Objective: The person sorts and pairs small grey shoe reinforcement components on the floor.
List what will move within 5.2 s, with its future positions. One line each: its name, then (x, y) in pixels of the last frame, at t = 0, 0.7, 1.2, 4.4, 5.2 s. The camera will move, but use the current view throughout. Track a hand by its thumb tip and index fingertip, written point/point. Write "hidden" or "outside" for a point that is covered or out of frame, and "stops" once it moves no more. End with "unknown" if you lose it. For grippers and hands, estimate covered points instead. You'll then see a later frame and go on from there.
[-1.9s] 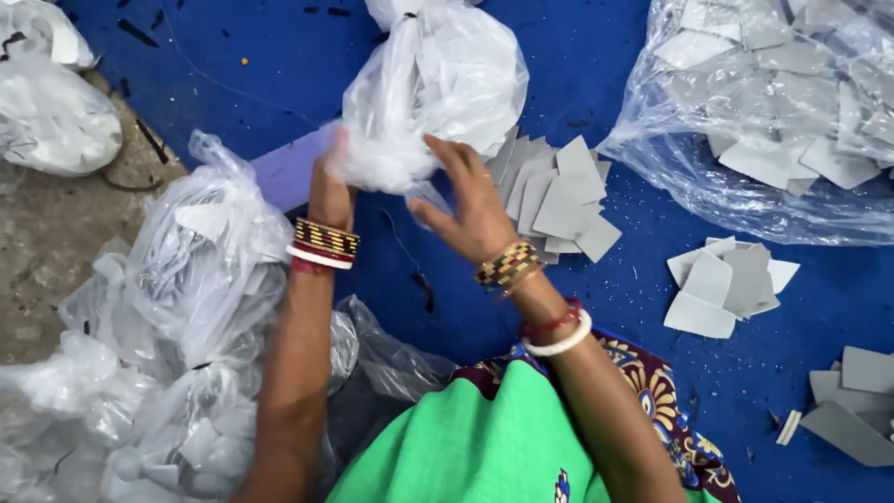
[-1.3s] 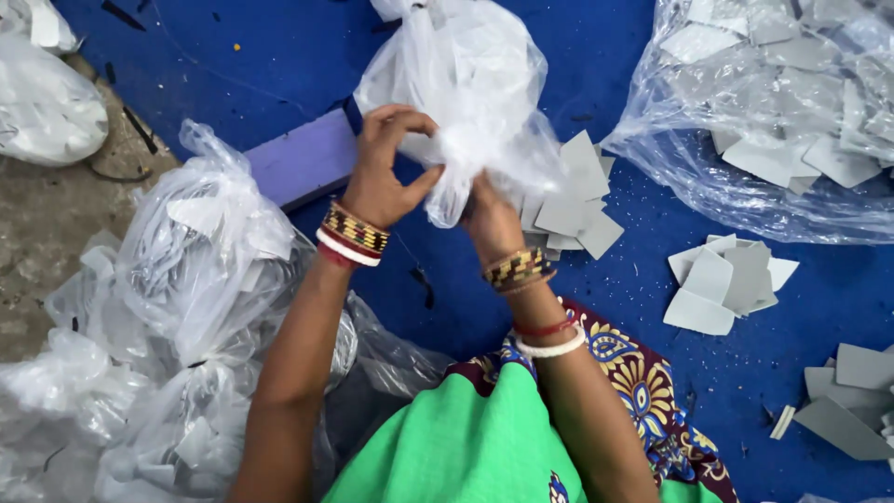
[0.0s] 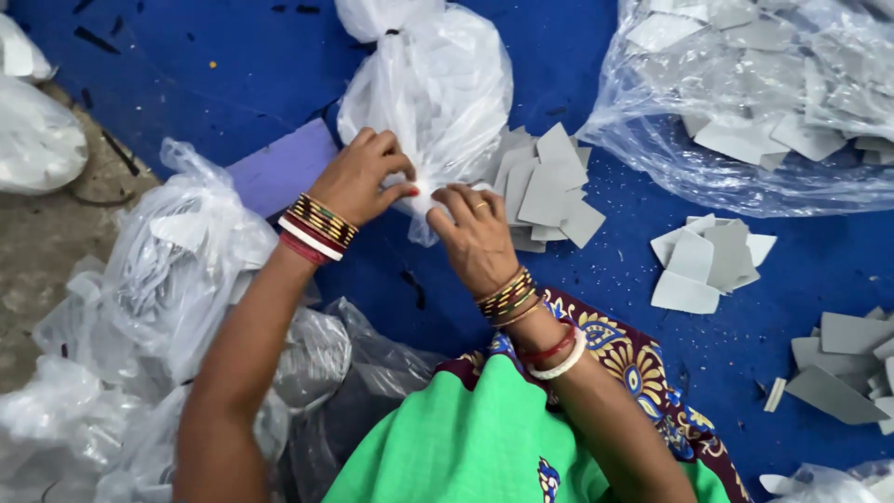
tied translucent plastic bag of pieces: (427, 95) (424, 116) (421, 121) (594, 104) (475, 114)
left hand: (417, 186)/(414, 169) (324, 213)/(358, 209) (309, 238)/(319, 204) (615, 286)/(633, 279) (527, 242)/(529, 181)
right hand: (446, 225)/(437, 214) (452, 249)/(453, 243) (409, 250)/(389, 230) outside (746, 337)/(749, 315)

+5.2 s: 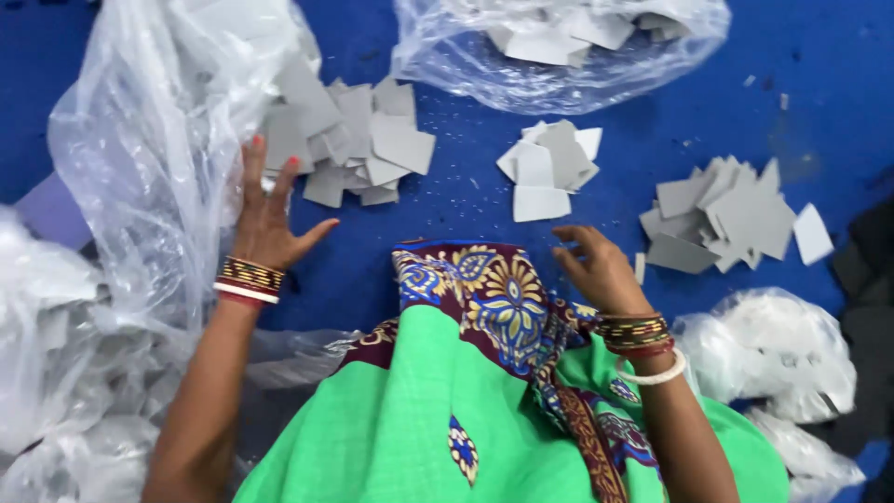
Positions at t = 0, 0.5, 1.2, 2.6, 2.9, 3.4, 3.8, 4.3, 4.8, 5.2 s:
tied translucent plastic bag of pieces: (175, 91) (198, 106) (170, 108) (193, 89) stops
grey reinforcement piece: (541, 204) (541, 204) (541, 204) (519, 184) (522, 201) (579, 204) (698, 207) (727, 201) stops
grey reinforcement piece: (534, 166) (534, 166) (534, 166) (534, 166) (534, 166) (498, 150) (417, 115) (377, 103) stops
grey reinforcement piece: (564, 151) (564, 151) (564, 151) (564, 151) (564, 151) (564, 151) (564, 151) (537, 123) (516, 156) (516, 165)
left hand: (333, 221)/(298, 155) (307, 181)/(290, 126) (204, 182)/(176, 163) (443, 186)/(453, 170) (483, 171)/(487, 150) (486, 158)/(487, 132) (403, 138)/(397, 87) (494, 147)/(507, 127) (494, 164)/(492, 153) (498, 171)/(501, 163)
right hand: (556, 252)/(556, 231) (469, 221)/(474, 194) (380, 212)/(379, 156) (526, 179)/(542, 163) (530, 203)/(532, 188) (601, 227)/(587, 209) (710, 213)/(737, 190) (524, 152)/(565, 117) (546, 184)/(551, 155) (547, 192)/(545, 156)

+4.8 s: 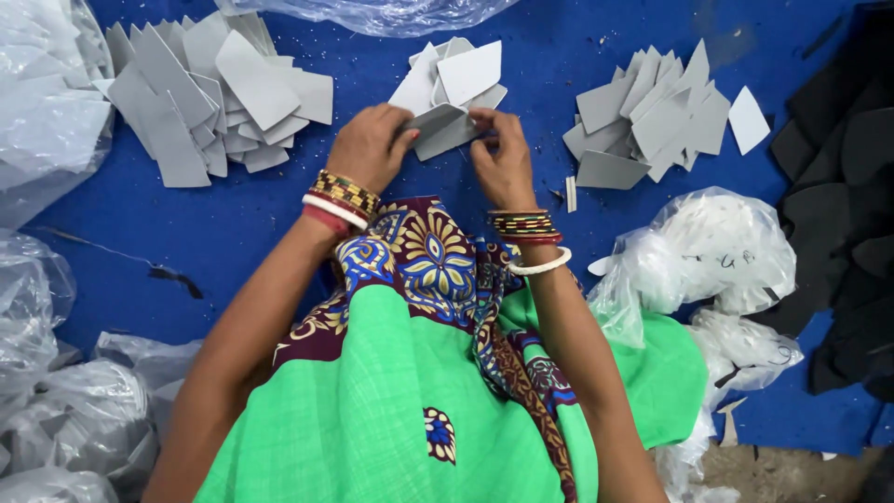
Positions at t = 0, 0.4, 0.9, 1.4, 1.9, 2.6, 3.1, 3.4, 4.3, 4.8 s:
grey reinforcement piece: (436, 122) (439, 132) (435, 142) (442, 167) (435, 171) (94, 124) (113, 118) stops
grey reinforcement piece: (447, 137) (444, 145) (437, 152) (447, 172) (448, 169) (426, 154) (451, 142) (653, 108) (671, 106) (671, 106)
grey reinforcement piece: (471, 71) (471, 71) (471, 71) (471, 71) (471, 71) (471, 71) (471, 71) (471, 71) (453, 104) (281, 63)
left hand: (416, 131)/(412, 119) (423, 138)/(424, 128) (415, 139)/(418, 128) (429, 180)/(429, 146) (429, 161)/(435, 144) (138, 137)/(41, 104) (379, 134)/(383, 107) (418, 127)/(406, 77) (429, 127)/(433, 110) (293, 116)/(254, 82)
right hand: (478, 141)/(476, 108) (480, 150)/(470, 111) (449, 163)/(463, 129) (453, 182)/(462, 153) (451, 185)/(457, 158) (450, 158)/(454, 134) (478, 144)/(474, 131) (651, 118)/(655, 93) (464, 100)/(471, 86) (434, 97)/(434, 66)

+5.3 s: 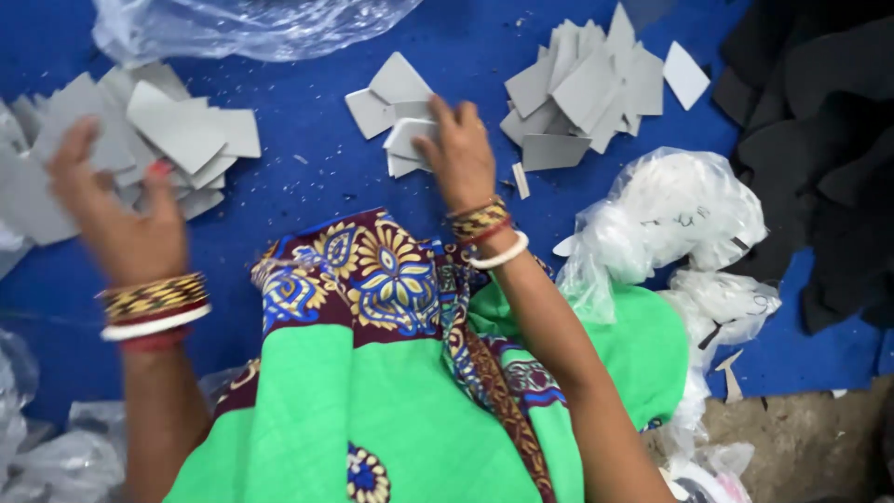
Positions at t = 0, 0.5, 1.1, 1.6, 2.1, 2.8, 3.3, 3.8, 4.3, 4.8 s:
grey reinforcement piece: (81, 123) (89, 144) (89, 144) (89, 144) hidden hidden hidden hidden hidden hidden
grey reinforcement piece: (411, 138) (371, 181) (349, 179) (339, 170) (107, 154) (92, 153) (92, 153) hidden hidden hidden
grey reinforcement piece: hidden (366, 188) (338, 187) (326, 178) (560, 80) (558, 97) (558, 97) hidden hidden hidden
grey reinforcement piece: hidden hidden (389, 170) (389, 170) (389, 170) (358, 205) (320, 188) (135, 175) stops
grey reinforcement piece: hidden hidden hidden hidden (423, 163) (389, 201) (357, 187) (550, 63) (541, 76) (541, 76)
grey reinforcement piece: hidden hidden hidden hidden (394, 136) (394, 136) (394, 136) (394, 136) (391, 136) (329, 187)
grey reinforcement piece: hidden hidden hidden hidden hidden hidden hidden hidden (392, 139) (336, 189)
left hand: (154, 180)/(98, 128) (368, 194)/(363, 140) (357, 182)/(346, 149) (341, 172)/(326, 142) (94, 167)/(20, 132) (369, 200)/(375, 143) (353, 181)/(341, 160) (114, 168)/(72, 132) (313, 184)/(333, 174) (333, 189)/(323, 142)
right hand: (417, 144)/(433, 98) (402, 169)/(395, 157) (370, 167)/(367, 160) (356, 159)/(354, 156) (598, 66)/(603, 54) (405, 199)/(386, 186) (364, 192)/(366, 162) (515, 99)/(523, 66) (399, 141)/(398, 130) (366, 202)/(354, 162)

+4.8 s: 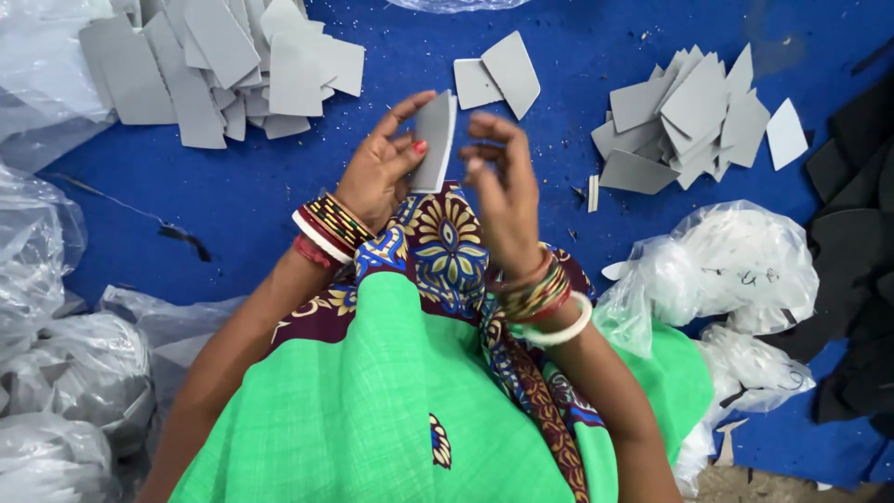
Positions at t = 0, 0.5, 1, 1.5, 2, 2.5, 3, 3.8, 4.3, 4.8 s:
grey reinforcement piece: (434, 141) (382, 122) (311, 71) (270, 66) (270, 66) (270, 66) (270, 66) hidden hidden hidden
grey reinforcement piece: (439, 145) (529, 153) (687, 112) (687, 112) (687, 112) (687, 112) (687, 112) hidden hidden hidden
grey reinforcement piece: (511, 73) (511, 73) (501, 57) (484, 133) (446, 133) (420, 138) (404, 140) (237, 51) (257, 9) hidden
grey reinforcement piece: hidden hidden hidden (488, 140) (450, 137) (422, 142) (409, 144) (672, 84) hidden hidden
grey reinforcement piece: (476, 82) (476, 82) (476, 82) (476, 82) (476, 82) (476, 82) (476, 82) (476, 82) (498, 97) (464, 159)
grey reinforcement piece: hidden hidden hidden hidden hidden hidden hidden hidden (490, 110) (457, 160)
left hand: (425, 145)/(429, 95) (364, 114)/(358, 90) (322, 84)/(325, 52) (473, 148)/(490, 80) (443, 150)/(450, 122) (420, 149)/(404, 117) (417, 149)/(426, 113) (198, 88)/(170, 45) (368, 111)/(373, 80) (432, 178)/(451, 102)
right hand: (465, 168)/(466, 124) (551, 121)/(551, 113) (492, 87)/(529, 48) (489, 127)/(494, 100) (445, 148)/(453, 117) (422, 149)/(440, 115) (422, 149)/(429, 138) (668, 95)/(706, 75) (503, 110)/(513, 90) (519, 141)/(476, 105)

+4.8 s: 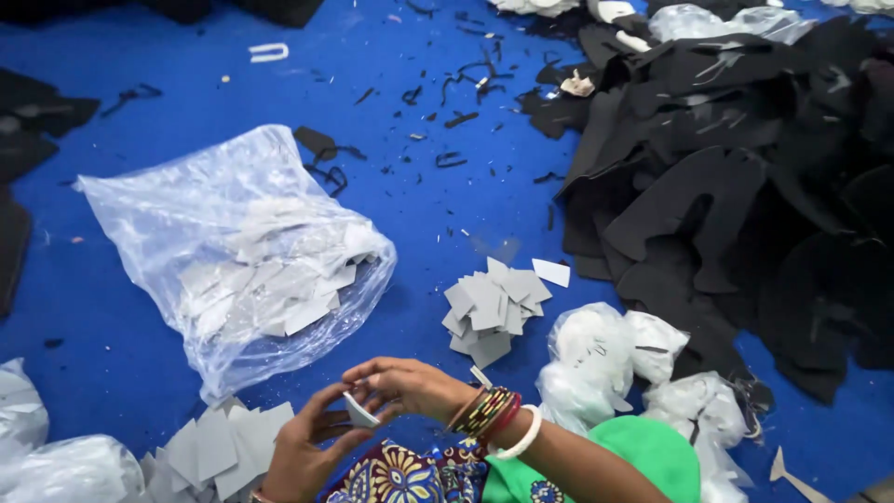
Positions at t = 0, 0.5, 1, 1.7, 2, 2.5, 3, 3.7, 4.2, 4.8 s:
grey reinforcement piece: (359, 409) (291, 401) (215, 402) (224, 407) hidden hidden hidden hidden hidden hidden
grey reinforcement piece: (363, 412) (313, 399) (413, 392) (517, 292) hidden hidden hidden hidden hidden hidden
bunch of grey reinforcement pieces: (300, 307) (300, 307) (300, 307) (300, 307) (323, 264) (339, 274) (369, 339) (400, 336) stops
grey reinforcement piece: hidden hidden hidden hidden hidden hidden (392, 391) (388, 413) (404, 408) (433, 413)
left hand: (362, 433)/(350, 383) (298, 416)/(298, 394) (209, 420)/(213, 397) (367, 322)/(358, 301) (310, 359)/(274, 333) (313, 371)/(282, 337) (313, 359)/(288, 328) (386, 424)/(372, 399) (402, 412)/(389, 376) (430, 419)/(420, 385)
right hand: (372, 381)/(348, 379) (327, 421)/(336, 391) (430, 392)/(414, 350) (517, 275)/(519, 265) (333, 299)/(328, 285) (302, 314)/(291, 265) (392, 360)/(388, 325) (400, 408)/(391, 390) (409, 410)/(401, 404) (434, 417)/(414, 406)

